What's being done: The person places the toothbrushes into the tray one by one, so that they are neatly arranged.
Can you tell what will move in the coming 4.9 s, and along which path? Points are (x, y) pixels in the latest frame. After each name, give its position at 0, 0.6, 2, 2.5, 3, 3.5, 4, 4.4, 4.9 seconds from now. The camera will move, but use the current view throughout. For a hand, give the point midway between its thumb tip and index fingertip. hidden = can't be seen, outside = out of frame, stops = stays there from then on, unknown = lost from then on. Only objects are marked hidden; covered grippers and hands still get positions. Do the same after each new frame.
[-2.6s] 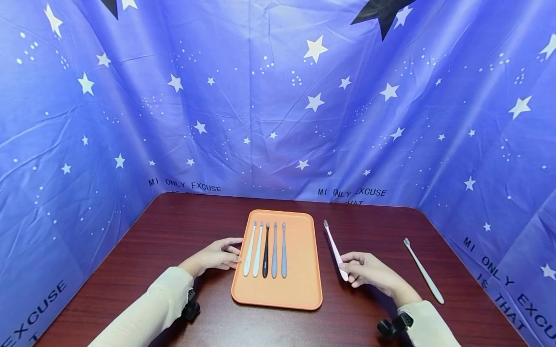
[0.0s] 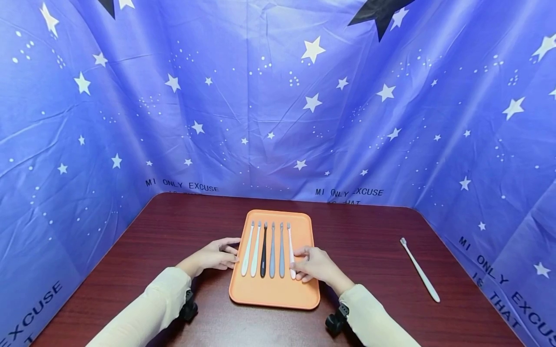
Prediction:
right hand: (295, 263) (294, 260) (304, 258) (322, 254) (342, 254) (372, 256) (404, 260) (421, 268) (437, 276)

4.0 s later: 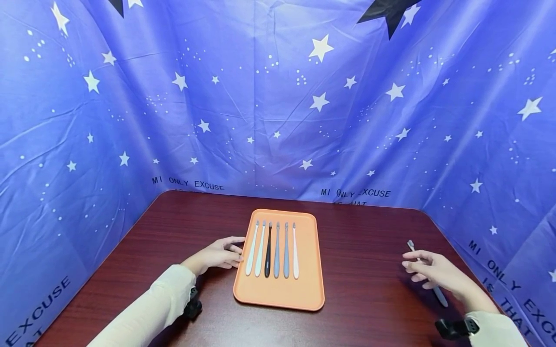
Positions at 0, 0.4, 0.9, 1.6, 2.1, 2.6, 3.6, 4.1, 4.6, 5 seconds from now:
light gray toothbrush: (427, 273) (427, 273) (427, 273) (427, 274) (425, 274) (423, 273) (418, 272) (409, 266) (390, 260) (373, 259)
right hand: (412, 263) (429, 271) (446, 281) (444, 285) (444, 286) (440, 286) (432, 285) (422, 281) (400, 277) (382, 274)

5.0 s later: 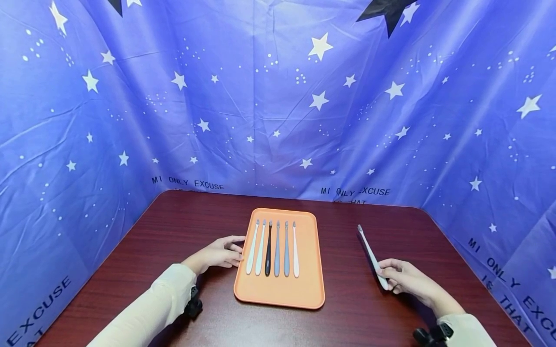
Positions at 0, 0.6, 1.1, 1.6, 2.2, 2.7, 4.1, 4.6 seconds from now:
light gray toothbrush: (373, 257) (351, 252) (328, 249) (319, 249) (312, 251) (309, 250) stops
right hand: (382, 272) (359, 266) (335, 263) (325, 260) (317, 260) (313, 260) stops

